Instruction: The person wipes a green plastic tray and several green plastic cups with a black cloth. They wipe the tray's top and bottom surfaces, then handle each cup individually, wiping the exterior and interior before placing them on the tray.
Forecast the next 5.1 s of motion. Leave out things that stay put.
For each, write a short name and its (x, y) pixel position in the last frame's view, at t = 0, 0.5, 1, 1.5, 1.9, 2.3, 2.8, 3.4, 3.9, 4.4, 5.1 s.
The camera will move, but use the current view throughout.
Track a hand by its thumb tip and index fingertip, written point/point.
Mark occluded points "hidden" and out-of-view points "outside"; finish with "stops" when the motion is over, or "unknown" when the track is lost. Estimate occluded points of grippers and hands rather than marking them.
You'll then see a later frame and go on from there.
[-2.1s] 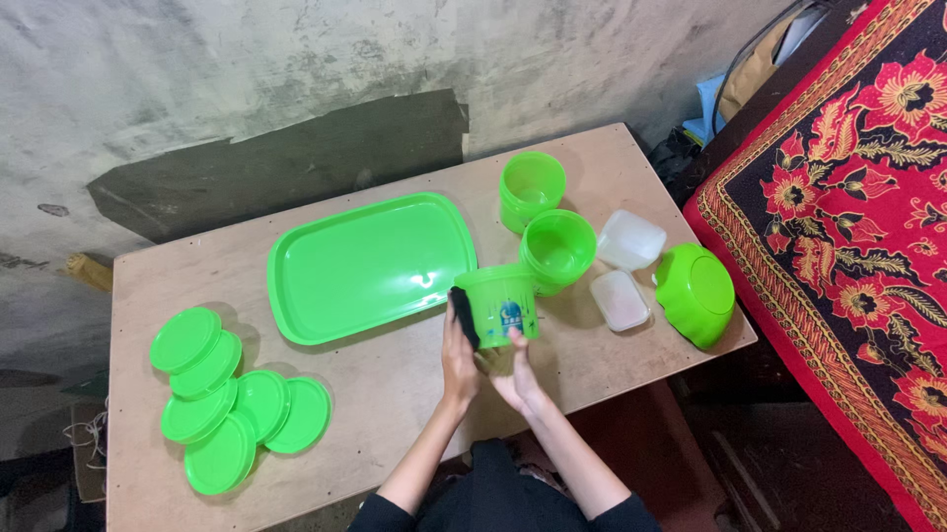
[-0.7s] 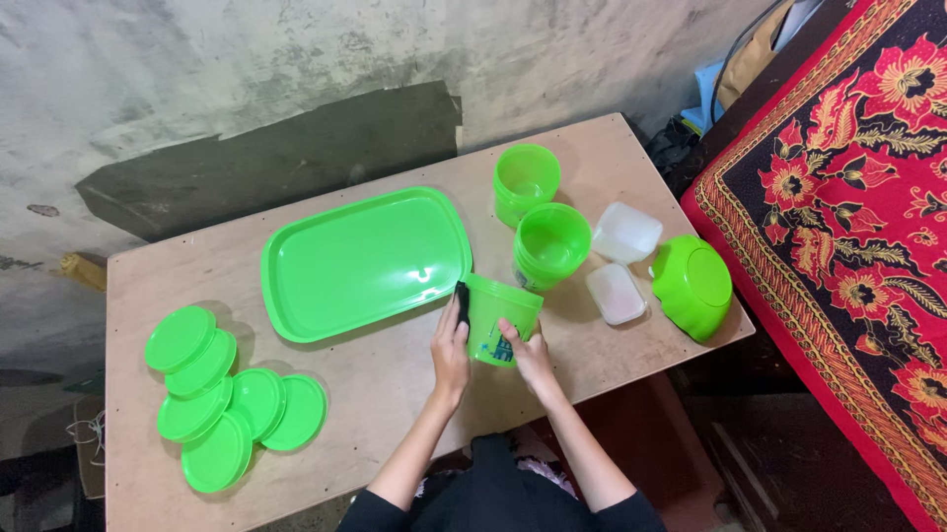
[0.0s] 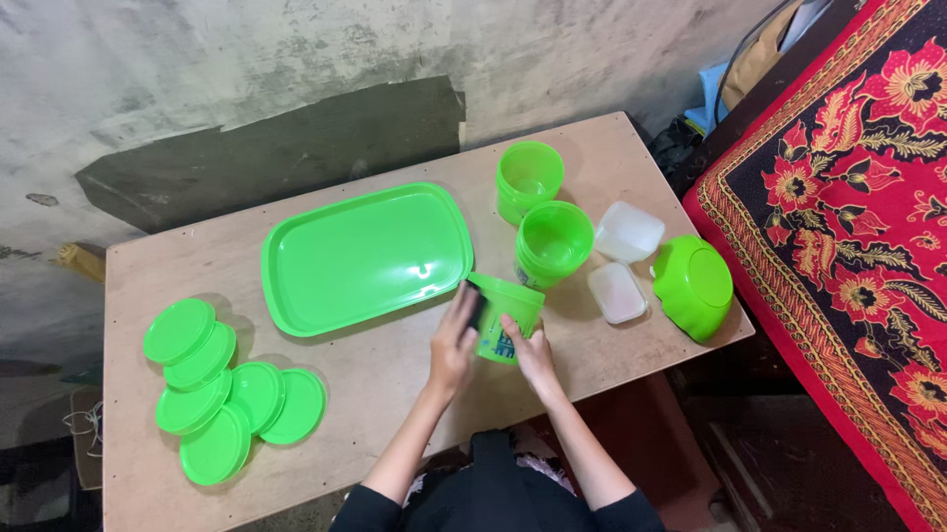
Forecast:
green plastic cup with blue print: (502, 318) (499, 321) (497, 323) (515, 319) (523, 301) (516, 299) (526, 297) (524, 296) (509, 300) (461, 305) (433, 297)
black cloth: (475, 307) (466, 310) (456, 304) (491, 319) (517, 318) (518, 318) (521, 309) (510, 294) (476, 305) (435, 322) (395, 310)
left hand: (476, 328)/(472, 293) (474, 323)/(461, 286) (465, 323)/(455, 293) (500, 333)/(483, 298) (529, 338)/(514, 302) (529, 336)/(515, 305) (531, 326)/(511, 297) (515, 312)/(496, 284) (491, 312)/(466, 291) (455, 328)/(412, 307) (407, 311)/(379, 287)
right hand: (508, 320)/(507, 315) (518, 321)/(513, 316) (515, 321)/(528, 316) (536, 316)/(527, 309) (543, 306)/(538, 288) (539, 300)/(536, 281) (541, 296)/(530, 278) (538, 298)/(522, 288) (528, 294)/(504, 291) (478, 298)/(464, 283) (441, 292)/(442, 274)

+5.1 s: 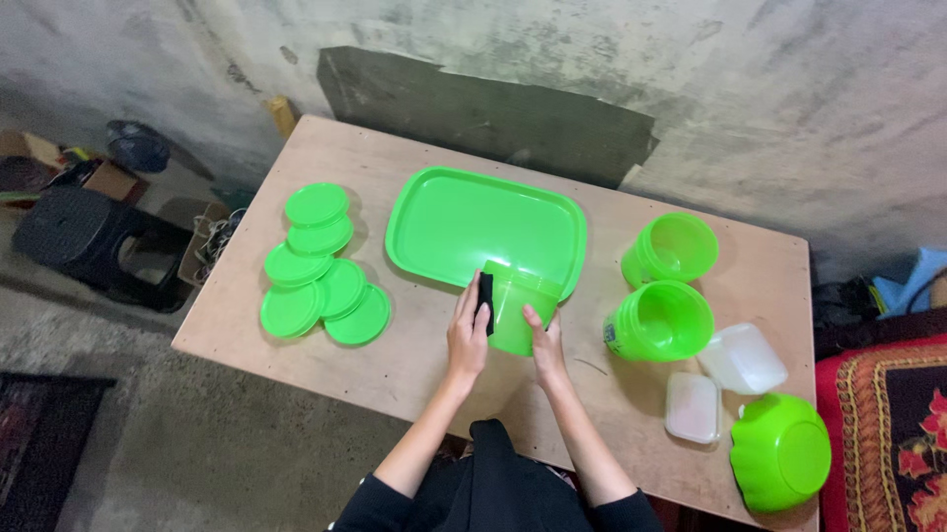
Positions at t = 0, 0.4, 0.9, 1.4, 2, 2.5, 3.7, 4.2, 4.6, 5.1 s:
green plastic cup with blue print: (521, 309) (518, 307) (523, 303) (520, 315) (511, 312) (505, 302) (500, 308) (517, 316) (514, 310) (508, 307)
black cloth: (485, 301) (483, 296) (505, 317) (489, 294) (475, 289) (463, 273) (491, 341) (493, 339) (491, 339) (507, 351)
left hand: (495, 309)/(484, 274) (490, 307)/(479, 271) (503, 324)/(505, 287) (487, 306)/(482, 274) (470, 294)/(486, 271) (459, 278)/(466, 266) (475, 359)/(492, 348) (484, 342)/(496, 330) (485, 354)/(505, 327) (491, 362)/(504, 350)
right hand: (529, 309)/(538, 292) (533, 310)/(537, 296) (532, 311)/(544, 300) (526, 317)/(543, 305) (553, 324)/(510, 303) (486, 339)/(550, 296) (498, 337)/(532, 308) (576, 330)/(531, 312) (555, 310)/(533, 295) (552, 311)/(529, 297)

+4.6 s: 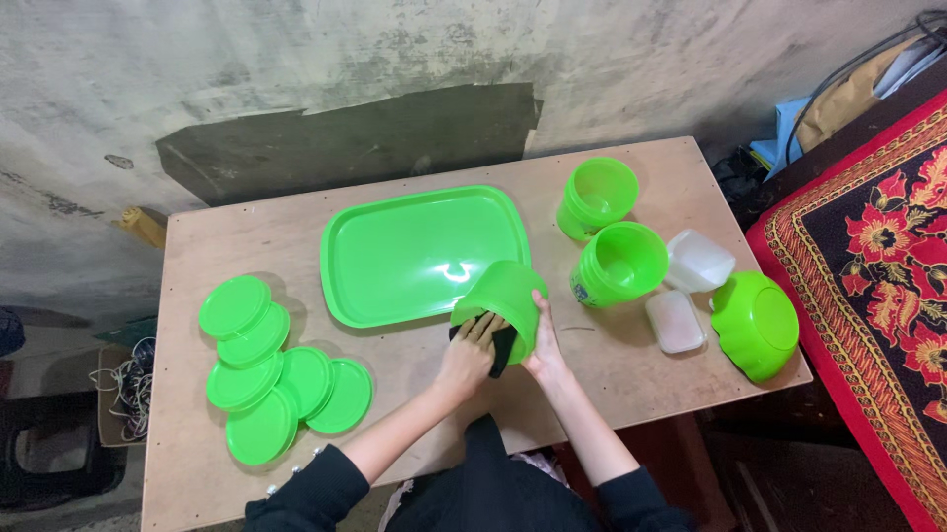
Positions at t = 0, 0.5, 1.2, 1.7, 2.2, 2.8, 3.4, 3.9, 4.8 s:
green plastic cup with blue print: (500, 307) (494, 308) (493, 300) (489, 294) (490, 304) (503, 312) (533, 317) (535, 311) (522, 319)
black cloth: (496, 346) (511, 348) (513, 338) (497, 331) (503, 342) (525, 351) (539, 346) (542, 340) (548, 337)
left hand: (496, 362)/(503, 328) (502, 366)/(508, 348) (499, 360)/(505, 342) (487, 345)/(489, 329) (487, 352)/(490, 334) (514, 377)/(522, 340) (539, 355)/(546, 326) (532, 352)/(535, 328) (552, 371)/(549, 360)
right hand: (539, 290)/(509, 285) (538, 293)/(507, 288) (540, 289)/(505, 284) (537, 288)/(497, 289) (532, 285)/(499, 287) (553, 299)/(519, 294) (581, 307)/(542, 299) (581, 307)/(535, 301) (567, 297)/(529, 294)

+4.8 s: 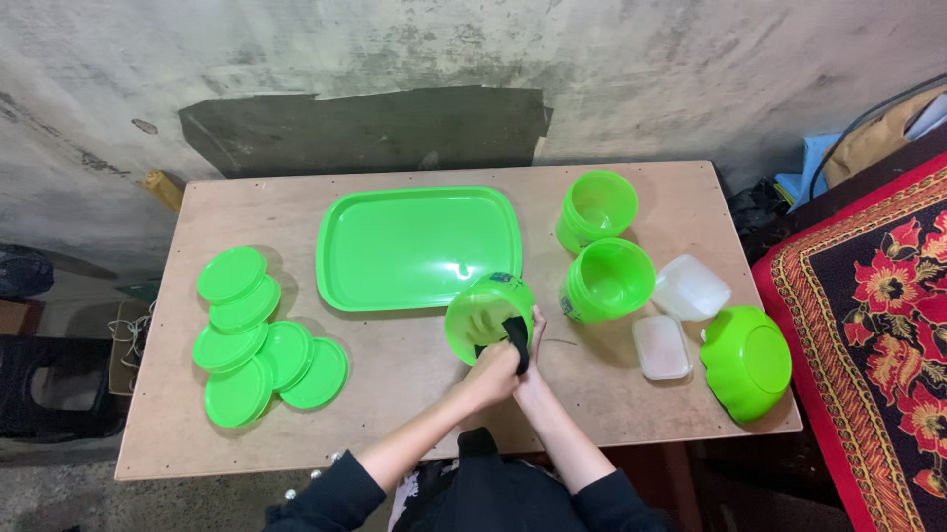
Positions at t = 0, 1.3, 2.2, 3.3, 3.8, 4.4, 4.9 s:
black cloth: (515, 340) (501, 334) (461, 293) (467, 287) (482, 317) (489, 309) (493, 303)
left hand: (514, 374)/(513, 362) (515, 353)/(518, 336) (468, 291)/(462, 290) (469, 292)/(468, 275) (495, 343)/(500, 301) (496, 334)/(501, 297) (499, 327)/(501, 293)
right hand: (537, 302)/(501, 295) (530, 318)/(502, 305) (490, 333)/(544, 300) (481, 354)/(517, 285) (483, 343)/(516, 280) (489, 346)/(520, 281) (490, 342)/(533, 286)

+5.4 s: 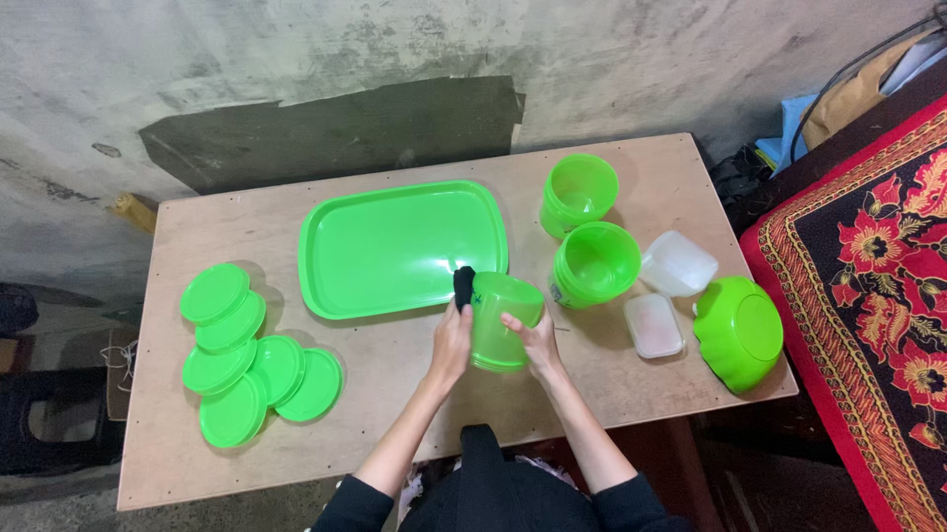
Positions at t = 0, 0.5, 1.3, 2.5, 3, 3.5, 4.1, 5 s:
green plastic cup with blue print: (503, 321) (506, 319) (491, 330) (490, 335) (501, 332) (467, 304) (506, 316) (493, 316)
black cloth: (463, 287) (481, 310) (451, 303) (459, 307) (466, 320) (422, 302) (482, 320) (472, 309)
left hand: (474, 311)/(462, 281) (483, 348)/(479, 305) (444, 329)/(462, 300) (456, 330)/(463, 303) (473, 364)/(462, 315) (433, 315)/(420, 297) (494, 358)/(495, 316) (479, 332)/(478, 299)
right hand: (506, 318)/(525, 290) (510, 315)/(527, 283) (523, 322)/(506, 297) (514, 321)/(517, 303) (534, 303)/(511, 298) (521, 309)/(511, 312) (530, 302)/(493, 293) (503, 302)/(509, 328)

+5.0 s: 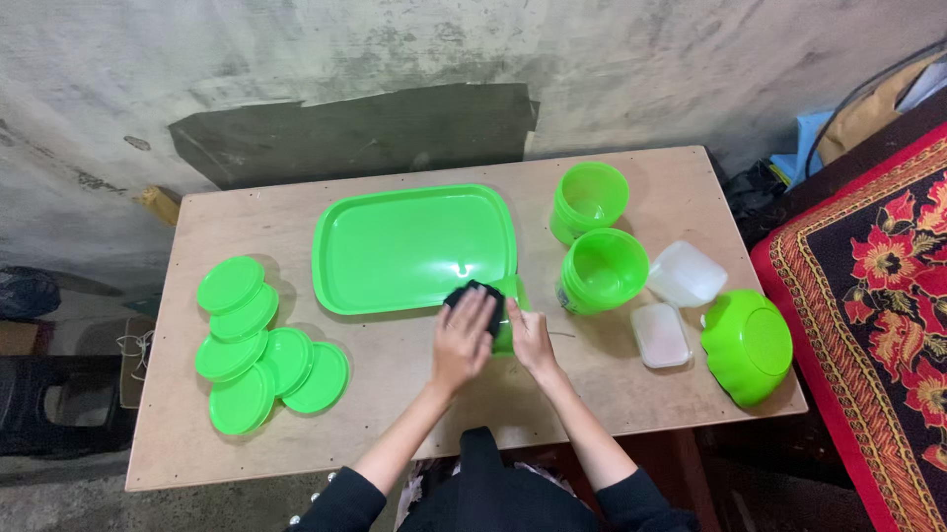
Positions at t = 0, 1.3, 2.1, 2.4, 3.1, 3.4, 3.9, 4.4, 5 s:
green plastic cup with blue print: (499, 315) (452, 319) (430, 267) (461, 256) (465, 248) stops
black cloth: (478, 306) (427, 291) (370, 312) (333, 329) (266, 358) (225, 396) (227, 409) (240, 366) (275, 343)
round green plastic lid: (317, 377) (317, 377) (317, 377) (317, 377) (317, 377) (317, 377) (314, 373) (330, 354) (313, 320)
left hand: (484, 329)/(485, 297) (406, 296)/(419, 287) (366, 302)/(386, 290) (323, 317)/(343, 300) (236, 353)/(260, 329) (191, 401)/(209, 372) (196, 414)/(211, 388) (205, 373)/(226, 352) (246, 329)/(259, 318)
right hand: (510, 301)/(514, 327) (476, 284)/(475, 308) (423, 271)/(435, 281) (442, 271)/(459, 274) (362, 276)/(369, 258) (295, 362)/(294, 318) (312, 403)/(293, 338) (301, 358)/(318, 313) (313, 299)/(277, 322)

